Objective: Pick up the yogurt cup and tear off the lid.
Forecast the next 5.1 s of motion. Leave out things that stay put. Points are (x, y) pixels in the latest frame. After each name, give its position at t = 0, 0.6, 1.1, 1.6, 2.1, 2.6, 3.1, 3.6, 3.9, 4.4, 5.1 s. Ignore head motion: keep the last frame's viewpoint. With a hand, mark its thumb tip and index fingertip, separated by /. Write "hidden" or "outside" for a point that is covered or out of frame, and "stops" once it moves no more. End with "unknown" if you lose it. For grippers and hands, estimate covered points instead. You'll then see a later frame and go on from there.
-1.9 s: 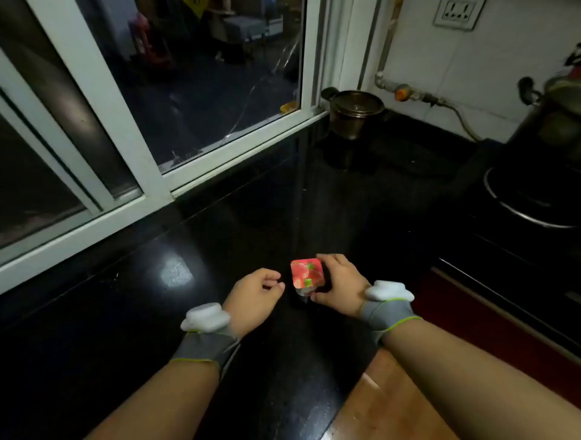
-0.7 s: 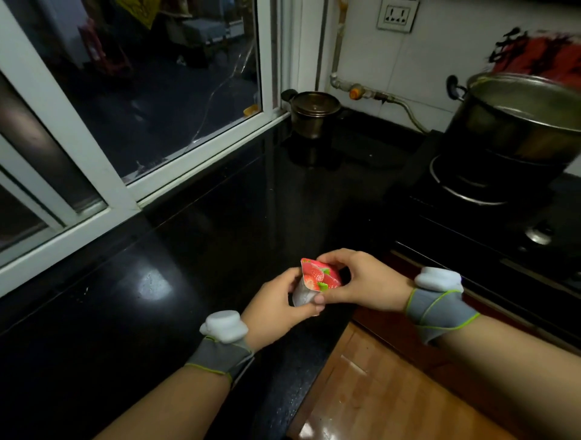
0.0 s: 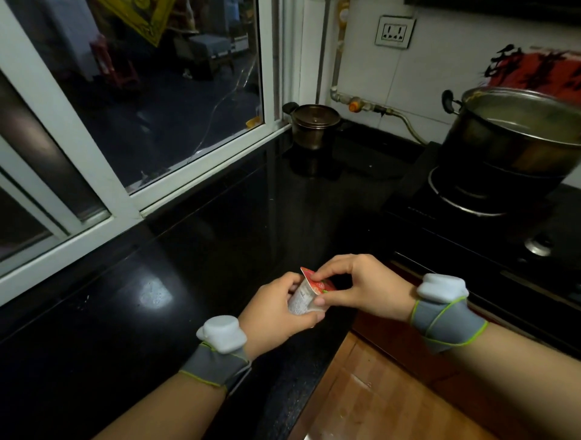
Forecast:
red foil yogurt lid: (317, 281) (309, 275) (309, 280) (302, 281) (302, 276) (306, 285) (302, 286) (307, 290) (308, 288) (315, 291) (319, 281)
left hand: (325, 315)/(317, 283) (322, 312)/(313, 279) (320, 312)/(310, 289) (319, 309)/(305, 280) (315, 300)/(299, 268) (323, 312)/(322, 281) (322, 318)/(323, 291) (324, 319)/(338, 277) (327, 314)/(341, 266) (326, 319)/(338, 265) (314, 285)/(320, 267)
right hand: (312, 301)/(307, 278) (315, 290)/(308, 280) (316, 287)/(313, 288) (305, 294)/(313, 289) (314, 287)/(315, 291) (313, 298)/(315, 296) (310, 302)/(314, 304) (312, 301)/(317, 308) (311, 298)/(317, 304) (313, 297)/(320, 303) (306, 272)/(310, 281)

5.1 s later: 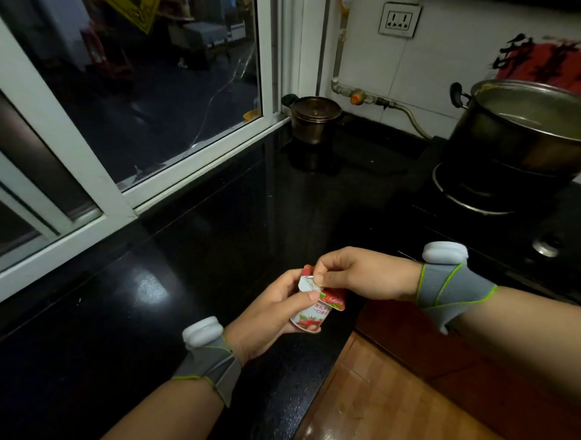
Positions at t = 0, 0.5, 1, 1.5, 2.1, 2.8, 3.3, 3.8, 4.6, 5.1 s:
white strawberry yogurt cup: (312, 307) (313, 313) (309, 307) (303, 301) (307, 298) (313, 308) (308, 297) (305, 294) (309, 294) (315, 301)
red foil yogurt lid: (323, 289) (327, 295) (320, 287) (310, 277) (311, 275) (320, 284) (314, 278) (312, 277) (318, 275) (325, 278)
left hand: (318, 294)/(323, 274) (320, 306)/(329, 281) (311, 293)/(320, 275) (309, 288)/(316, 272) (314, 284)/(318, 269) (311, 293)/(322, 276) (325, 309)/(315, 268) (324, 306)/(315, 268) (326, 308)/(319, 269) (326, 315)/(323, 274)
right hand: (309, 279)/(314, 289) (314, 284)/(318, 293) (307, 276)/(313, 287) (312, 298)/(314, 295) (317, 291)/(316, 294) (323, 283)/(330, 291) (315, 278)/(319, 286) (319, 291)/(321, 293) (328, 280)/(333, 282) (335, 273)/(341, 277)

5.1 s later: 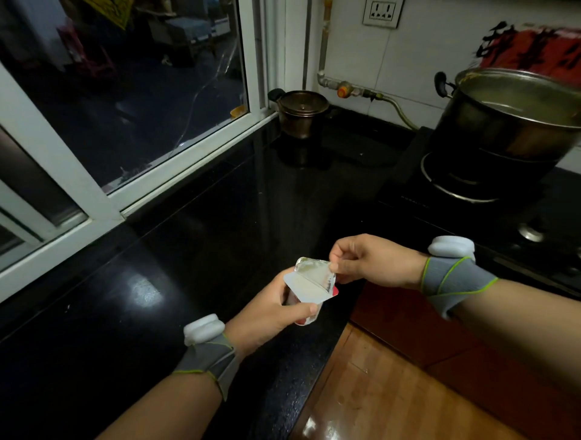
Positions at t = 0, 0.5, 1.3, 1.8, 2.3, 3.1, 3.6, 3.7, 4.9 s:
white strawberry yogurt cup: (307, 296) (307, 293) (312, 290) (319, 288) (322, 284) (312, 265) (311, 266) (311, 266) (321, 275)
red foil yogurt lid: (316, 272) (314, 266) (312, 271) (324, 258) (332, 249) (334, 240) (328, 244) (327, 244) (342, 240)
left hand: (318, 309)/(314, 268) (313, 303)/(315, 267) (323, 293)/(321, 260) (323, 293)/(321, 260) (319, 288)/(327, 261) (332, 272)/(316, 239) (332, 274)/(318, 244) (329, 275)/(318, 245) (332, 284)/(328, 256)
right hand: (326, 267)/(331, 270) (324, 256)/(329, 262) (330, 282)/(331, 274) (341, 263)/(344, 268) (347, 247)/(350, 253) (345, 243)/(344, 245) (336, 260)/(340, 264) (337, 259)/(341, 262) (358, 234)/(360, 242)

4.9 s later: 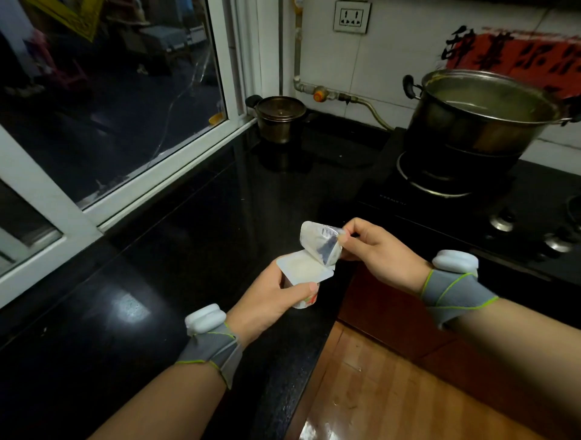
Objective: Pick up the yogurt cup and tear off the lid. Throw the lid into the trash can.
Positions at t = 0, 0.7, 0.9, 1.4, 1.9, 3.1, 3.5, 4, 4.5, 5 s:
white strawberry yogurt cup: (302, 278) (302, 278) (304, 275) (303, 274) (306, 276) (368, 300) (533, 408) outside hidden hidden
red foil yogurt lid: (320, 242) (305, 253) (307, 250) (309, 246) (311, 242) (404, 253) (553, 360) outside hidden hidden
left hand: (313, 285)/(308, 259) (309, 280)/(306, 254) (311, 278)/(309, 252) (306, 278)/(312, 251) (307, 281)/(314, 254) (371, 320)/(374, 281) outside/(540, 382) unknown
right hand: (336, 235)/(337, 243) (326, 255)/(322, 255) (327, 250)/(326, 254) (324, 244)/(324, 248) (327, 238)/(327, 243) (428, 261)/(423, 269) outside unknown

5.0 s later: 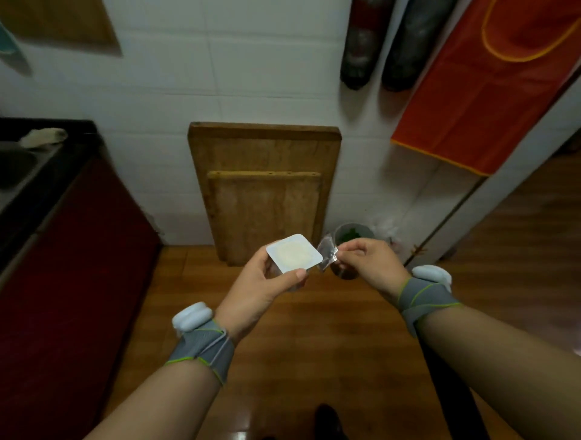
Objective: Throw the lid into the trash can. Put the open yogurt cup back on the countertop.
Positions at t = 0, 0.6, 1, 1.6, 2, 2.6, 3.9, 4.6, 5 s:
white strawberry yogurt cup: (293, 259) (349, 182) (353, 178) (345, 193) (348, 184) (335, 164) outside hidden hidden
red foil yogurt lid: (328, 251) (363, 220) (368, 223) (361, 242) (366, 249) (366, 249) hidden hidden hidden
left hand: (302, 271)/(294, 241) (356, 191)/(349, 174) (358, 183)/(352, 173) (350, 198)/(344, 189) (354, 189)/(346, 179) (345, 171)/(334, 157) outside unknown
right hand: (336, 253)/(336, 254) (379, 201)/(377, 201) (379, 203)/(373, 204) (362, 226)/(361, 224) (364, 205)/(364, 213) (350, 176)/(341, 167) outside unknown

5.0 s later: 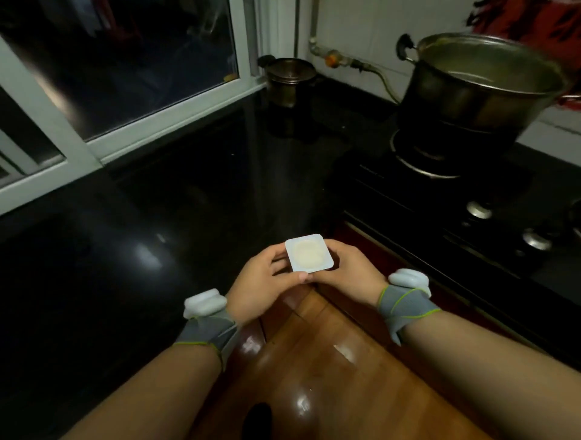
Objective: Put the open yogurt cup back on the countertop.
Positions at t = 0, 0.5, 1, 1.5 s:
white strawberry yogurt cup: (309, 256) (243, 225) stops
left hand: (307, 276)/(298, 241) (239, 237)/(237, 214) stops
right hand: (301, 277)/(303, 244) (235, 238)/(246, 216) stops

